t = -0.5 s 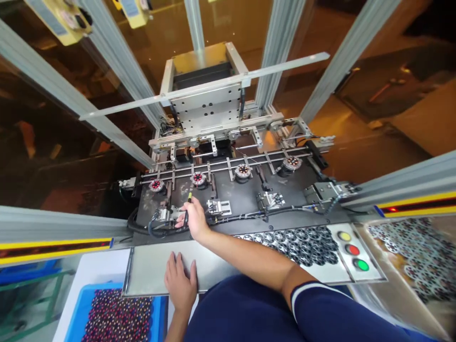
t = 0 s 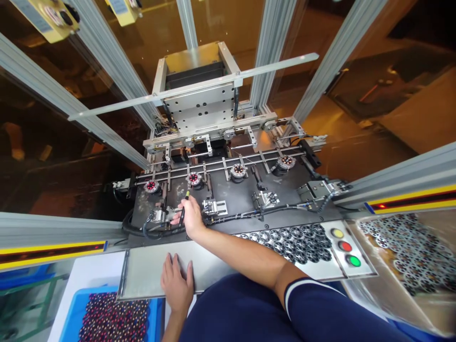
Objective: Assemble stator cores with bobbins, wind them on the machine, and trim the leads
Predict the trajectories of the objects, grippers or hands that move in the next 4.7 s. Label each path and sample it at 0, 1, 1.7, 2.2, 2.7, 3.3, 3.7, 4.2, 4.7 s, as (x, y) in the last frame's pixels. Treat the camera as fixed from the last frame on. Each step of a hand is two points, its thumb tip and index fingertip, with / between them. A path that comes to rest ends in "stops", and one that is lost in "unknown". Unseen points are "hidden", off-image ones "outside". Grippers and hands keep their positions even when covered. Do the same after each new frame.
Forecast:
wire cutters with black and green handles: (186, 202) (238, 198) (238, 197) (239, 193) (237, 193) (292, 211) (297, 189) (296, 185) (262, 264)
right hand: (182, 200)/(182, 200) (239, 197)/(235, 197) (235, 200)/(233, 190) (237, 197)/(235, 189) (236, 194)/(232, 187) (306, 223)/(283, 198) (303, 190)/(294, 186) (303, 185)/(295, 184) (279, 284)/(249, 251)

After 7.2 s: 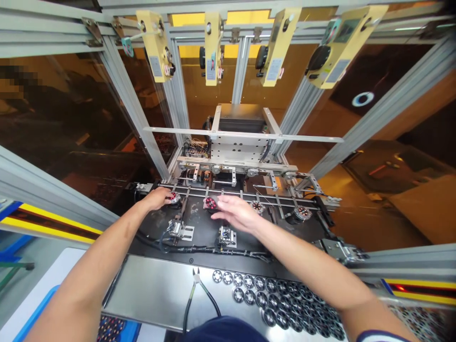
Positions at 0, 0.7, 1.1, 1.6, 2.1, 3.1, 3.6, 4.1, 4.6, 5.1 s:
stator with red windings: (173, 197) (170, 224) (173, 290) (181, 283) (182, 275) (191, 273) (183, 278) (157, 281) (152, 285) (152, 285)
stator with red windings: (210, 202) (242, 240) (235, 256) (239, 268) (247, 278) (240, 274) (230, 280) (193, 293) (167, 289) (167, 289)
left hand: (174, 196)/(174, 192) (162, 224)/(178, 217) (164, 300)/(184, 293) (189, 310)/(183, 311) (198, 296)/(179, 291) (201, 298)/(183, 288) (188, 304)/(171, 300) (161, 295)/(141, 280) (155, 295)/(144, 281) (245, 210)/(247, 200)
right hand: (214, 202)/(205, 204) (255, 248)/(238, 238) (250, 268)/(233, 259) (244, 292)/(239, 285) (251, 293)/(265, 285) (242, 291)/(254, 280) (232, 298)/(239, 290) (194, 304)/(192, 298) (181, 308)/(178, 300) (314, 211)/(311, 208)

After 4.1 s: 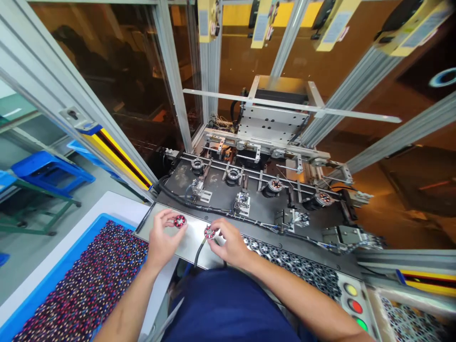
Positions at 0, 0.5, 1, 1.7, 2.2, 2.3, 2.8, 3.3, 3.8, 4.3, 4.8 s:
stator with red windings: (180, 221) (173, 229) stops
stator with red windings: (209, 233) (185, 232) stops
stator with copper windings: (275, 184) (275, 184) (275, 184) (278, 185) (303, 184) (306, 188) (299, 197) (288, 203) (266, 204) (261, 214) (256, 215)
stator with copper windings: (323, 199) (323, 199) (323, 199) (324, 197) (325, 197) (326, 196) (332, 195) (344, 207) (339, 218) (311, 216) (306, 218)
left hand: (185, 226)/(171, 212) (177, 231)/(170, 220) (266, 181)/(270, 172) (277, 189)/(280, 183) (301, 189)/(303, 187) (298, 194)/(305, 188) (285, 207)/(307, 176) (278, 213)/(285, 178) (263, 217)/(259, 182) (260, 207)/(264, 198) (252, 209)/(262, 203)
right hand: (210, 239)/(210, 233) (197, 244)/(195, 238) (340, 195)/(336, 192) (322, 201)/(320, 195) (321, 200)/(320, 194) (321, 199)/(320, 194) (328, 188)/(324, 184) (330, 214)/(335, 208) (324, 228)/(342, 221) (317, 213)/(300, 211) (314, 215)/(297, 212)

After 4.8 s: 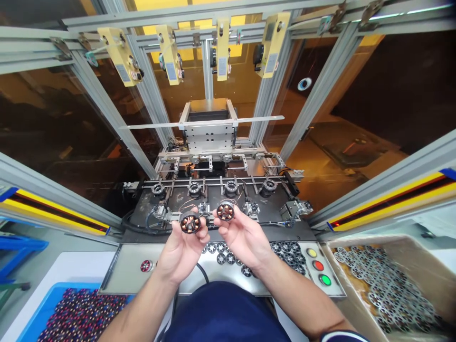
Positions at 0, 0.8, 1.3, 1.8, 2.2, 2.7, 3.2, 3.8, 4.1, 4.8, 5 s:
stator with red windings: (146, 266) (146, 266) (146, 266) (146, 265) (131, 263) (127, 272) (130, 272) (132, 271) (132, 270) (138, 267) (135, 265)
stator with red windings: (159, 263) (159, 263) (159, 263) (159, 264) (160, 249) (155, 249) (158, 250) (158, 250) (159, 249) (162, 250) (164, 248)
stator with copper windings: (190, 223) (126, 258) (130, 281) (127, 281) (125, 281) stops
stator with copper windings: (225, 212) (184, 248) (163, 281) stops
left hand: (177, 220)/(197, 210) (128, 265)/(122, 254) (136, 283)/(127, 274) (147, 270)/(141, 255) (125, 267)/(115, 252) (104, 280)/(130, 247) (105, 280)/(132, 248) (108, 277)/(134, 248) (110, 277)/(134, 248) (122, 275)/(134, 246) (140, 275)/(108, 255)
right hand: (232, 207)/(223, 209) (183, 254)/(185, 251) (162, 293)/(164, 286) (163, 271)/(152, 264) (161, 244)/(153, 245) (160, 245)/(149, 244) (162, 244)/(151, 244) (163, 245)/(150, 244) (164, 244)/(152, 244) (167, 244)/(156, 243) (169, 244)/(158, 241)

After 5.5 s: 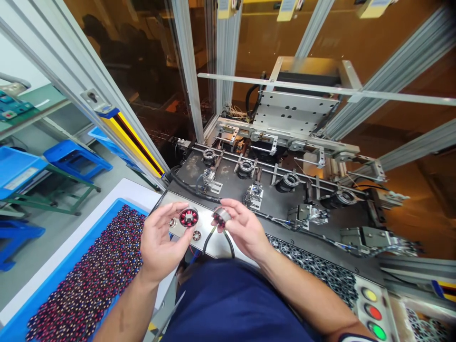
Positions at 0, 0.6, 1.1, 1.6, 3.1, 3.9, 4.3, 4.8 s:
stator with red windings: (189, 218) (191, 217) (191, 213) (200, 215) stops
stator with red windings: (220, 219) (221, 221) (229, 216) (229, 210) (229, 210) (230, 212) stops
left hand: (194, 230)/(171, 207) (199, 229)/(173, 204) (186, 215)/(191, 201) (194, 215)/(204, 212) (195, 209)/(204, 212) (196, 210)/(204, 213) (196, 212)/(204, 214) (196, 221)/(195, 209)
right hand: (225, 225)/(222, 204) (219, 231)/(228, 205) (236, 216)/(224, 203) (238, 207)/(223, 206) (237, 207)/(225, 209) (237, 207)/(226, 209) (237, 212)/(224, 207) (238, 213)/(225, 205)

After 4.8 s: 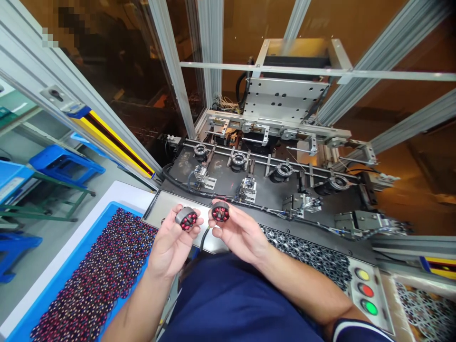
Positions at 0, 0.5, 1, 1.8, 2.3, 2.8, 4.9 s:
stator with red windings: (220, 212) (220, 213) (219, 215) (203, 219) (201, 219) (200, 219) hidden
left hand: (183, 223)/(182, 209) (201, 234)/(173, 215) (197, 234)/(175, 220) (182, 215)/(180, 207) (182, 217)/(182, 210) (183, 217)/(185, 210) unknown
right hand: (227, 210)/(214, 203) (227, 210)/(216, 203) (224, 212)/(216, 205) (208, 227)/(198, 216) unknown

